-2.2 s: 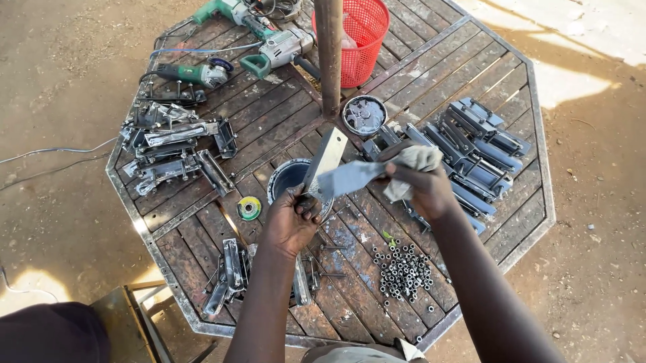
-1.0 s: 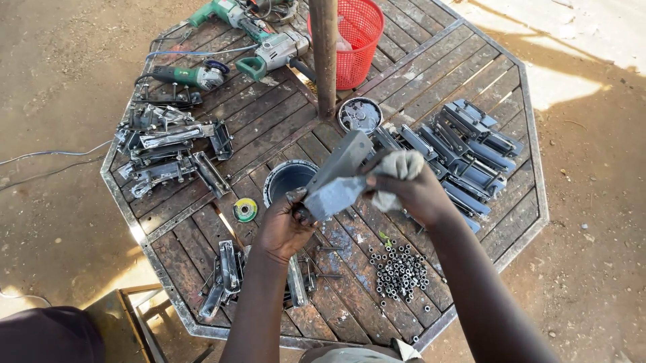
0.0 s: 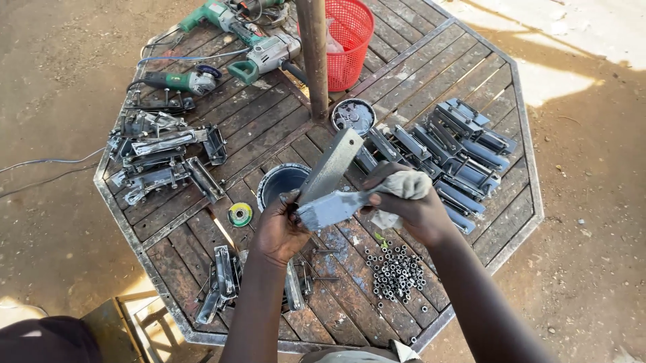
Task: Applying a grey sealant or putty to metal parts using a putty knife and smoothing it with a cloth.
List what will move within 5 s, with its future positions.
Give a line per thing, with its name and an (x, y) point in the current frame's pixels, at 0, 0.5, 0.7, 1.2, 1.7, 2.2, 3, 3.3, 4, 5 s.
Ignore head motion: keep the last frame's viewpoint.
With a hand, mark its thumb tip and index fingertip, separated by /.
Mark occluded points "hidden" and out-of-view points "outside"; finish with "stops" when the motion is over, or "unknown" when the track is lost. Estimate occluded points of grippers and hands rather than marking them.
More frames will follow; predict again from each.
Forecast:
metal angle bracket: (330, 169) (329, 186) (330, 186) (337, 186) (344, 181) (319, 191) (303, 224) (305, 224) (296, 204) (234, 231)
grey-coated flat brush: (337, 207) (371, 170) (378, 171) (369, 188) (359, 194) (427, 161) hidden hidden hidden (293, 195)
stained white cloth: (402, 191) (438, 165) (438, 169) (427, 174) (418, 168) (486, 158) (312, 215) (314, 210) (302, 233) (296, 182)
left hand: (305, 187)/(303, 199) (301, 202)/(300, 213) (302, 203)/(304, 208) (314, 207)/(313, 206) (322, 217)/(322, 197) (301, 224)/(305, 219) (299, 221)/(294, 218) (301, 219)/(296, 213) (295, 208)/(309, 220) (208, 257)/(219, 260)
right hand: (365, 199)/(365, 188) (397, 165)/(396, 151) (407, 169)/(402, 157) (395, 179)/(392, 172) (385, 178)/(382, 168) (450, 155)/(451, 150) (306, 217)/(303, 212) (309, 216)/(314, 211) (300, 223)/(300, 221) (290, 189)/(301, 186)

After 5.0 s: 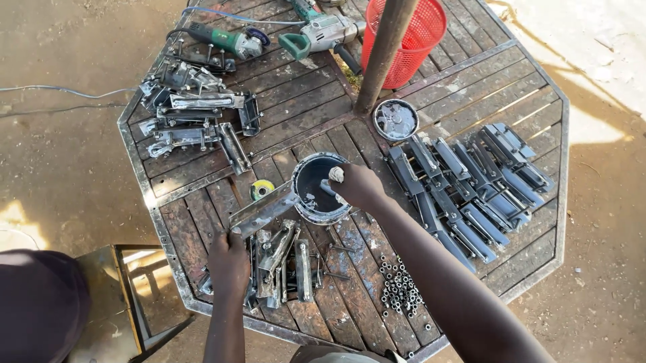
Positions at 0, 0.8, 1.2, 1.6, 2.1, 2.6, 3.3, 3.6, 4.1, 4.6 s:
metal angle bracket: (263, 212) (286, 192) (290, 199) (309, 195) (314, 184) (315, 181) (319, 183) (326, 184) (312, 180) (334, 176)
grey-coated flat brush: (330, 189) (340, 181) (342, 184) (335, 193) (335, 181) (363, 168) (381, 171) (339, 188) (399, 165) (340, 185)
stained white cloth: (336, 175) (362, 167) (376, 169) (381, 172) (381, 164) (408, 160) (424, 164) (384, 173) (444, 179) (397, 195)
left hand: (234, 233)/(242, 238) (257, 207)/(261, 207) (262, 215)/(260, 210) (288, 206)/(287, 201) (290, 194)/(292, 193) (288, 192)/(285, 192) (286, 195)/(284, 193) (293, 198)/(294, 194) (282, 196)/(282, 197) (305, 188)/(295, 186)
right hand: (330, 182)/(340, 181) (348, 172)/(355, 177) (358, 172)/(362, 179) (366, 171)/(364, 169) (364, 165)/(364, 160) (385, 157)/(386, 156) (402, 160)/(402, 160) (364, 171)/(362, 170) (429, 166)/(426, 164) (369, 193)/(365, 175)

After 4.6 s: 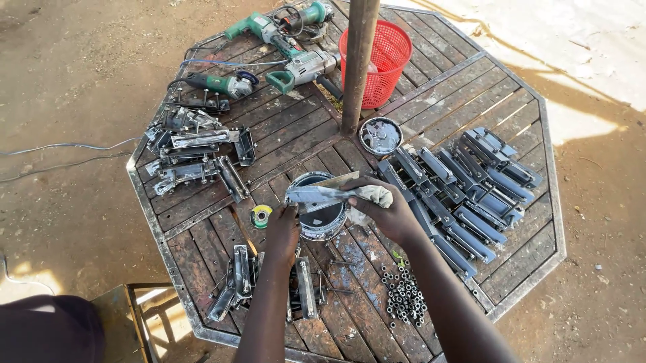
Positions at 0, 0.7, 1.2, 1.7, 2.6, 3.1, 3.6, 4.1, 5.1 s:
metal angle bracket: (323, 192) (280, 194) (313, 207) (304, 197) (320, 189) (319, 192) (319, 193) stops
grey-coated flat brush: (320, 195) (363, 179) (318, 200) (340, 199) (329, 185) (352, 179) (366, 176) (338, 197) (382, 171)
stained white cloth: (372, 198) (411, 190) (365, 206) (376, 207) (376, 193) (392, 187) (404, 196) (381, 211) (420, 198)
left hand: (296, 205)/(289, 205) (261, 201)/(257, 206) (288, 211)/(295, 216) (286, 209)/(285, 214) (292, 204)/(296, 207) (287, 210)/(291, 213) (293, 213)/(300, 215) (293, 220)/(301, 218) (292, 225)/(289, 229)
right hand: (346, 199)/(341, 183) (386, 186)/(383, 175) (339, 205)/(336, 193) (355, 208)/(350, 195) (352, 191)/(350, 179) (372, 186)/(371, 178) (383, 192)/(382, 179) (358, 209)/(354, 194) (403, 182)/(401, 169)

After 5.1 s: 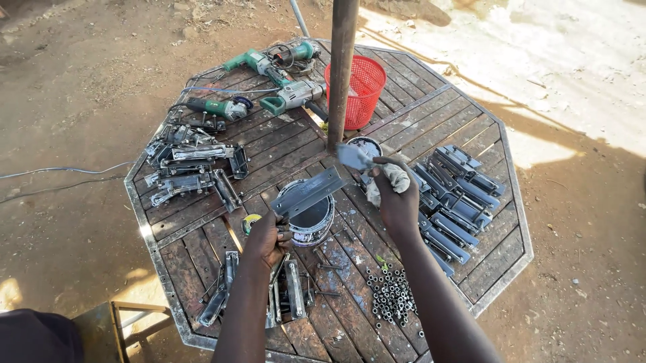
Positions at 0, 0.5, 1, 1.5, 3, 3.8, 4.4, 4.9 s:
metal angle bracket: (308, 194) (308, 194) (313, 199) (312, 201) (337, 200) (344, 197) (338, 196) (332, 201)
grey-coated flat brush: (358, 159) (358, 165) (348, 188) (369, 191) (351, 211) (338, 210) (345, 203) (432, 194)
stained white cloth: (391, 180) (394, 183) (397, 201) (410, 208) (400, 215) (383, 226) (394, 220) (481, 210)
left hand: (283, 219)/(280, 222) (282, 217)/(280, 221) (282, 217)/(284, 220) (278, 219)/(281, 222) (306, 209)/(299, 198) (310, 210)/(318, 215) (305, 211)/(315, 215) (295, 210)/(302, 206)
right hand: (376, 167)/(374, 158) (377, 174)/(374, 162) (376, 191)/(372, 182) (391, 197)/(391, 186) (376, 204)/(372, 200) (356, 218)/(356, 203) (363, 217)/(363, 203) (465, 194)/(456, 194)

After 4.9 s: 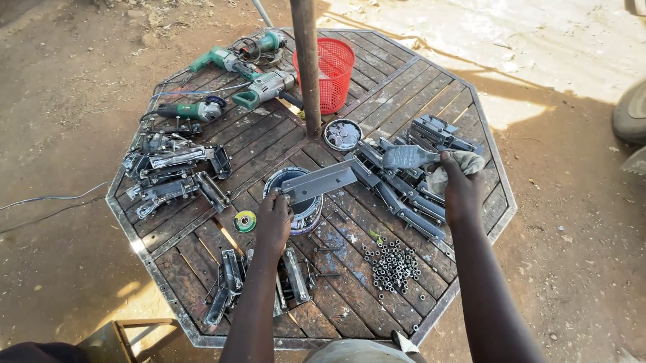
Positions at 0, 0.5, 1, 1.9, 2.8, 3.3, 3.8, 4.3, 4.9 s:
metal angle bracket: (319, 183) (323, 185) (331, 184) (275, 205) (266, 210) (271, 222) (282, 224) (332, 215) (356, 210)
grey-coated flat brush: (412, 157) (380, 173) (363, 180) (310, 178) stops
stained white cloth: (459, 165) (431, 173) (407, 176) (330, 208) stops
bunch of long bolts: (323, 262) (323, 262) (323, 262) (323, 262) (323, 262) (318, 256) (347, 265) (381, 223) (387, 229)
left hand: (284, 197)/(290, 192) (291, 196)/(287, 189) (301, 194)/(294, 187) (252, 230)/(256, 228) (244, 233)/(244, 232) (248, 242)/(242, 248) (283, 260)/(280, 269) (334, 247)/(331, 256) (351, 245)/(350, 255)
right hand: (444, 154)/(435, 156) (416, 162)/(412, 163) (387, 171)/(390, 174) (334, 190)/(329, 197) (345, 183)/(336, 199) (314, 271)/(322, 282) (349, 271)/(347, 268) (381, 225)/(376, 225) (389, 226)/(381, 225)

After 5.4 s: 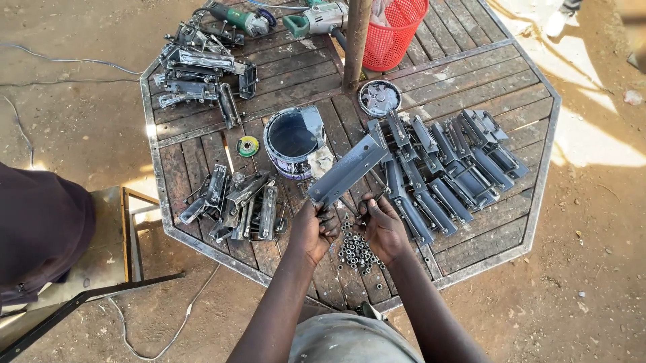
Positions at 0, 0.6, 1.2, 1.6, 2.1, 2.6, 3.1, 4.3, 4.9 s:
bunch of long bolts: (366, 199) (372, 197) (370, 196) (369, 196) (368, 195) (367, 194) (367, 194) (352, 177) (349, 183)
right hand: (372, 202)/(366, 197) (378, 200)/(371, 197) (377, 202)/(371, 198) (377, 201)/(370, 197) (378, 200)/(371, 196) (379, 201)/(373, 196) (379, 202)/(373, 198) (376, 198)/(369, 184) (380, 194)/(380, 196)

